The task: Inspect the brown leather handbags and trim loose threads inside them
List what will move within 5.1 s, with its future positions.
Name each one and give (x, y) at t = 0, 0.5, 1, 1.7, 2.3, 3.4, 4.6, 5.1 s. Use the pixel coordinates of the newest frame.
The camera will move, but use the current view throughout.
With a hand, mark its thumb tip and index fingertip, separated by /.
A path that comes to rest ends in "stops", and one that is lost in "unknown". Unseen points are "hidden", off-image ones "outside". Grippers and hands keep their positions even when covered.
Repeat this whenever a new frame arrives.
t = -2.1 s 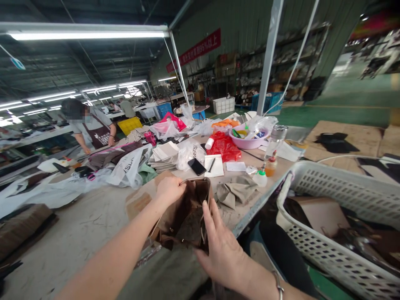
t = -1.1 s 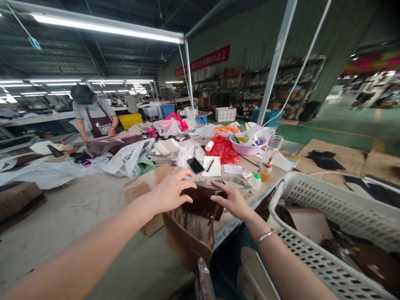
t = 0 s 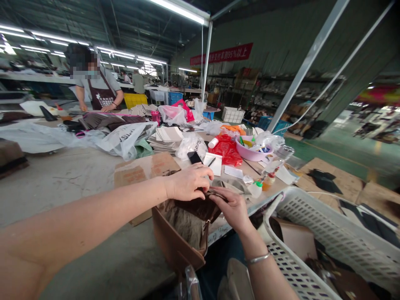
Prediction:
brown leather handbag: (185, 229) (185, 230) (185, 228) (184, 227) (186, 226) (187, 229) (187, 224) (184, 220)
left hand: (206, 197)/(204, 194) (206, 189)/(201, 191) (205, 188)/(201, 190) (199, 181)/(203, 177) (194, 184)/(189, 184) (191, 180)/(186, 182) (190, 180)/(186, 182) (187, 181)/(185, 180)
right hand: (213, 197)/(209, 191) (214, 194)/(210, 189) (211, 200)/(208, 188) (213, 192)/(209, 191) (213, 192)/(210, 190) (213, 189)/(210, 188) (202, 183)/(206, 189) (203, 183)/(206, 189)

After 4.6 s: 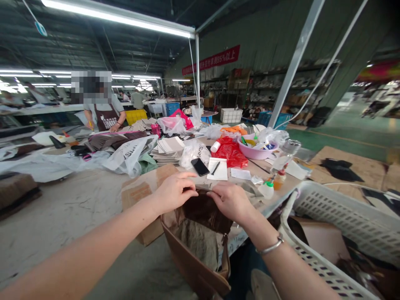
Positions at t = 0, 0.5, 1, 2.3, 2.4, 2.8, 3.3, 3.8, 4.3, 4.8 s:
left hand: (196, 192)/(193, 194) (193, 193)/(192, 192) (192, 187)/(189, 189) (186, 190)/(179, 193) (182, 188)/(176, 194) (178, 187)/(174, 192) stops
right hand: (209, 192)/(214, 198) (210, 193)/(214, 198) (211, 193)/(215, 199) (202, 189)/(205, 193) (201, 189)/(205, 193) (202, 187)/(206, 192) (202, 185)/(204, 192) (194, 186)/(194, 186) (189, 184)/(193, 188) (184, 187)/(187, 190)

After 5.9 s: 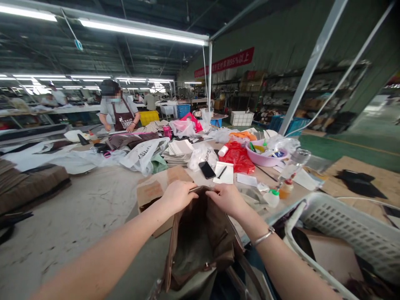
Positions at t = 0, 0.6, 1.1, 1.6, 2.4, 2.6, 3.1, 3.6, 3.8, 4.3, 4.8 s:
left hand: (197, 196)/(198, 190) (197, 195)/(194, 195) (197, 195)/(197, 195) (198, 192)/(195, 195) (203, 189)/(201, 191) (201, 187)/(199, 192) (202, 193)/(203, 188) (190, 189)/(190, 193) (190, 190)/(189, 194) (193, 191)/(191, 189) (195, 186)/(192, 189)
right hand: (208, 192)/(214, 199) (204, 187)/(203, 191) (207, 187)/(209, 192) (208, 187)/(209, 192) (209, 186)/(209, 191) (208, 186)/(208, 190) (208, 185)/(204, 186) (207, 185)/(206, 187) (206, 184)/(204, 185) (209, 184)/(206, 186) (208, 184)/(210, 190)

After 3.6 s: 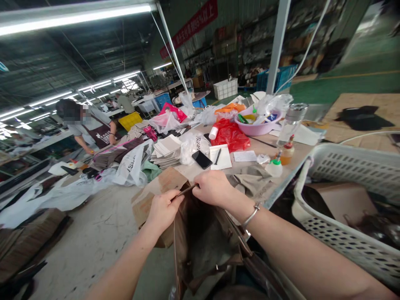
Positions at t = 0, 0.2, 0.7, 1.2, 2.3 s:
brown leather handbag: (206, 243) (204, 244) (204, 242) (203, 240) (199, 251)
left hand: (181, 196)/(183, 199) (181, 197)/(183, 200) (185, 198)/(183, 195) (185, 191)/(184, 195) (148, 217)/(165, 205)
right hand: (197, 186)/(198, 187) (195, 186)/(196, 186) (199, 185)/(198, 186) (197, 186)/(204, 189) (223, 231)/(224, 235)

